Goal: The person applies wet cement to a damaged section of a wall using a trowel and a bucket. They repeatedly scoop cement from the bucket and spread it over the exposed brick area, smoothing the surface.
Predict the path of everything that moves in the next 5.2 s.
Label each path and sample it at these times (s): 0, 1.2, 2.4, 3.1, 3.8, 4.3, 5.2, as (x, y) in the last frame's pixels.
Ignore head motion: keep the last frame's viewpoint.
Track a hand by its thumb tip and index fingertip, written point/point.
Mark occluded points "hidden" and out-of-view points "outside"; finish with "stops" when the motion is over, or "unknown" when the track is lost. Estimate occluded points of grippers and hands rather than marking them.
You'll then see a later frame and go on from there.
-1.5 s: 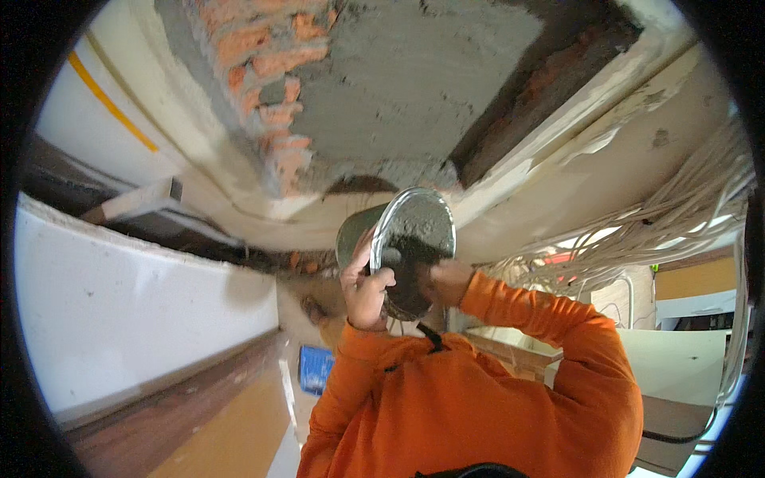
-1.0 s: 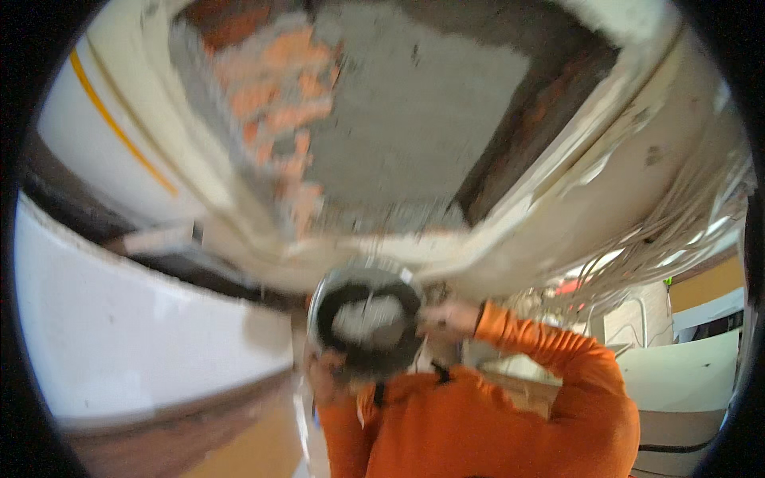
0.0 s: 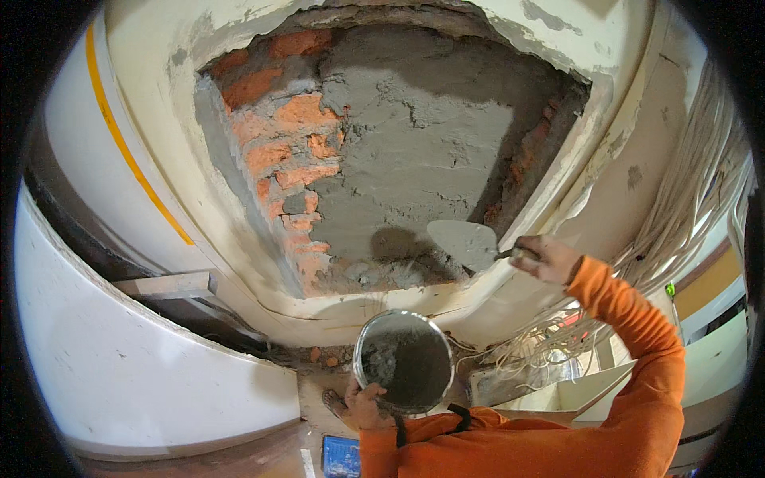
green cement bucket: (403, 362) (265, 358) (275, 352) (277, 353) (278, 356) (275, 358) (272, 368)
metal trowel with wooden handle: (478, 247) (510, 99) (515, 107) (487, 150) (408, 122) (434, 120) (444, 224)
left hand: (375, 390)/(369, 370) (250, 368)/(245, 352) (252, 356)/(247, 342) (253, 358)/(247, 344) (253, 370)/(246, 356) (249, 374)/(241, 359) (241, 378)/(234, 365)
right hand: (514, 260)/(518, 256) (498, 119)/(493, 125) (495, 125)/(507, 131) (478, 170)/(481, 178) (392, 143)/(408, 141) (436, 150)/(450, 148) (439, 230)/(427, 236)

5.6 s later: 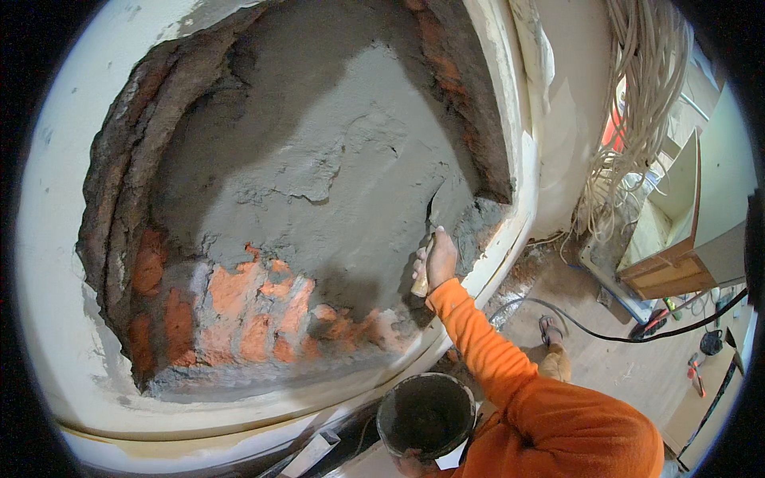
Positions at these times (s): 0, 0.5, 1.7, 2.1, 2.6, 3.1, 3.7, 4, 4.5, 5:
green cement bucket: (426, 417) (421, 417) (416, 418) (423, 416) (432, 411) (457, 383) (499, 352) (489, 360) (469, 352) (473, 357)
metal trowel with wooden handle: (442, 215) (344, 227) (386, 248) (331, 254) (424, 126) (461, 346) (484, 344) (492, 351) (461, 347) (486, 336)
left hand: (408, 449)/(398, 445) (418, 450)/(403, 444) (409, 451)/(390, 437) (419, 449)/(398, 439) (423, 445)/(401, 433) (442, 422)/(423, 410) (486, 386)/(463, 369) (472, 396)/(450, 378) (456, 394)/(432, 372) (472, 382)/(443, 359)
right hand: (439, 225)/(431, 238) (346, 255)/(357, 243) (385, 270)/(379, 279) (362, 276)/(368, 256) (434, 145)/(446, 135) (501, 323)/(491, 309) (515, 333)/(510, 326) (532, 335)/(526, 330) (492, 343)/(492, 337) (510, 330)/(507, 320)

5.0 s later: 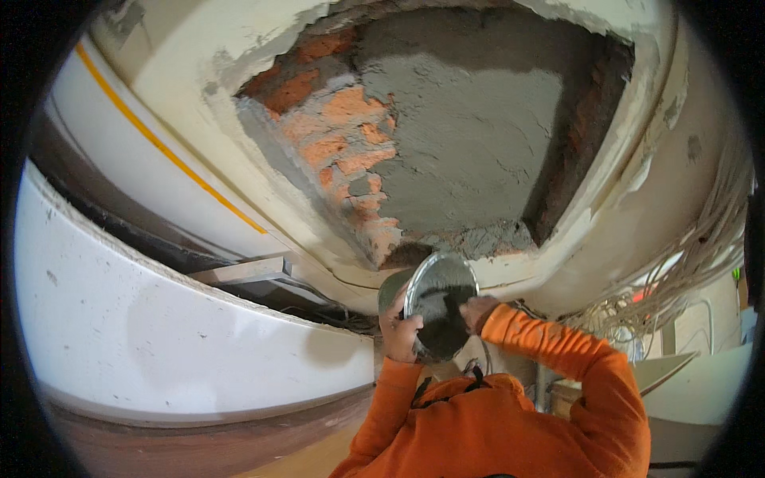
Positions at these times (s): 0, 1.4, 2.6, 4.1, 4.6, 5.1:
green cement bucket: (433, 306) (399, 363) (427, 378) (412, 399) (416, 404) (412, 430)
metal trowel with wooden handle: (445, 311) (422, 360) (460, 118) (430, 417) (424, 383) (435, 285)
left hand: (416, 321)/(413, 288) (374, 383)/(359, 355) (412, 410)/(379, 399) (384, 430)/(364, 416) (398, 441)/(366, 430) (406, 468)/(371, 465)
right hand: (464, 322)/(467, 315) (454, 364)/(454, 349) (487, 132)/(491, 145) (463, 398)/(449, 384) (461, 367)/(451, 355) (447, 292)/(449, 294)

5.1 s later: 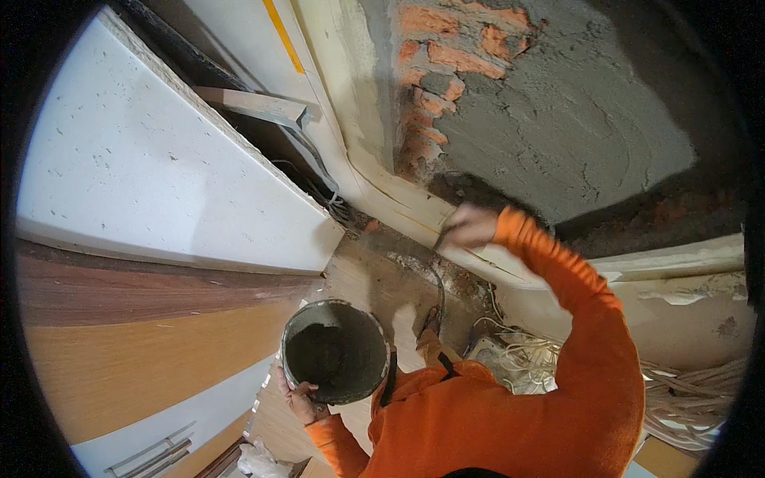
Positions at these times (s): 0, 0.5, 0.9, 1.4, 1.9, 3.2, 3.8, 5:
green cement bucket: (335, 350) (344, 327) (367, 304) (335, 322) (310, 339) (327, 333) (332, 329) (337, 327)
metal trowel with wooden handle: (445, 227) (453, 228) (396, 314) (342, 325) (364, 317) (476, 171) (480, 172) (473, 169)
left hand: (310, 385)/(279, 363) (322, 354)/(299, 327) (355, 329)/(347, 296) (300, 343)/(288, 309) (283, 368)/(259, 342) (306, 370)/(275, 352) (309, 363)/(280, 344) (313, 361)/(286, 341)
right hand: (451, 242)/(452, 244) (501, 256)/(497, 246) (411, 335)/(410, 322) (367, 350)/(369, 336) (413, 305)/(409, 303) (479, 194)/(488, 182) (489, 194)/(496, 184) (494, 195)/(498, 181)

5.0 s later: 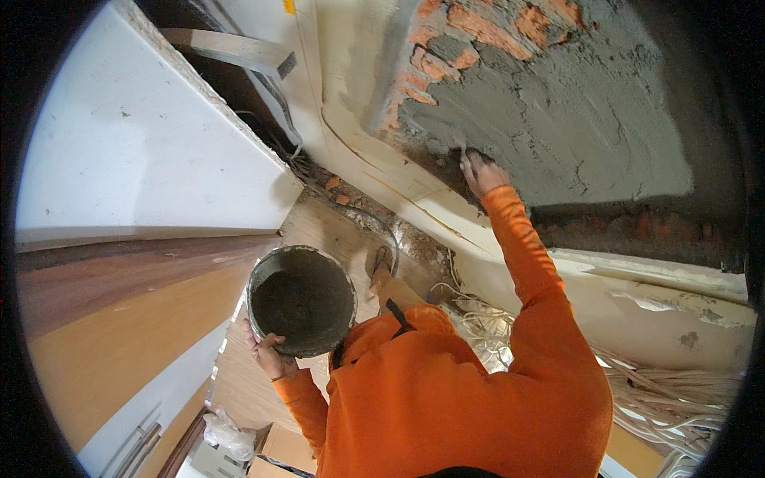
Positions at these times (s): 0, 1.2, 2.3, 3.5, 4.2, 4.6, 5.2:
green cement bucket: (301, 300) (308, 295) (307, 293) (301, 297) (302, 297) (297, 299) (311, 277)
metal trowel with wooden handle: (452, 139) (462, 181) (455, 148) (458, 163) (484, 165) (430, 129) (477, 165)
left hand: (279, 339)/(247, 317) (282, 331)/(248, 305) (280, 331)/(245, 307) (276, 337)/(239, 316) (281, 337)/(244, 317) (275, 334)/(239, 313) (283, 312)/(252, 285)
right hand: (471, 168)/(476, 154) (473, 213)/(481, 204) (467, 171)/(474, 162) (472, 194)/(478, 187) (485, 188)/(493, 179) (449, 160)/(457, 154) (496, 196)/(504, 190)

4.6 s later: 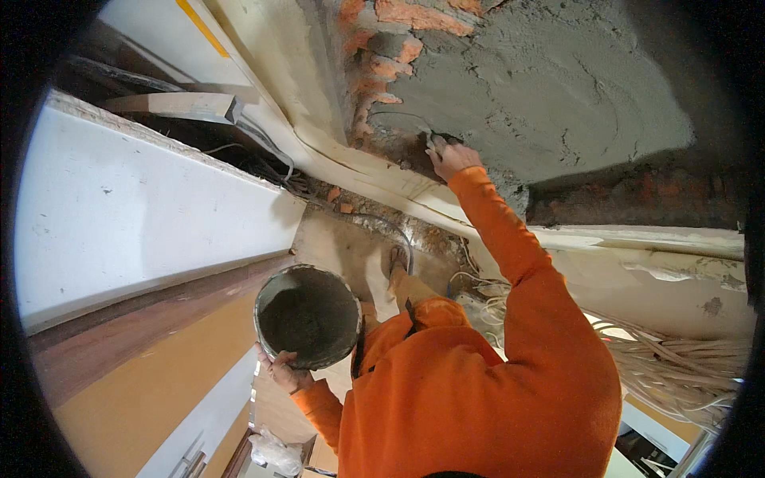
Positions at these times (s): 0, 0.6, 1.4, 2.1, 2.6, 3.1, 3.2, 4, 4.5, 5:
green cement bucket: (307, 317) (317, 294) (325, 275) (336, 214) (315, 207) (314, 210) (315, 209) (301, 205) (295, 204) (289, 207)
metal trowel with wooden handle: (410, 125) (466, 153) (550, 157) (486, 213) (480, 209) (468, 231) (470, 229) (450, 167) (424, 139) (411, 146)
left hand: (290, 353)/(255, 337) (294, 331)/(262, 310) (299, 306)/(266, 275) (292, 208)/(298, 169) (277, 197)/(288, 164) (277, 196)/(288, 168) (278, 196)/(290, 166) (261, 194)/(274, 164) (259, 205)/(264, 192) (256, 187)/(263, 176)
right hand: (435, 154)/(443, 145) (491, 183)/(499, 174) (539, 191)/(547, 184) (472, 234)/(478, 239) (474, 229)/(477, 234) (449, 250)/(464, 254) (455, 246)/(458, 244) (432, 162)/(419, 156) (411, 144)/(394, 136) (403, 162)/(387, 157)

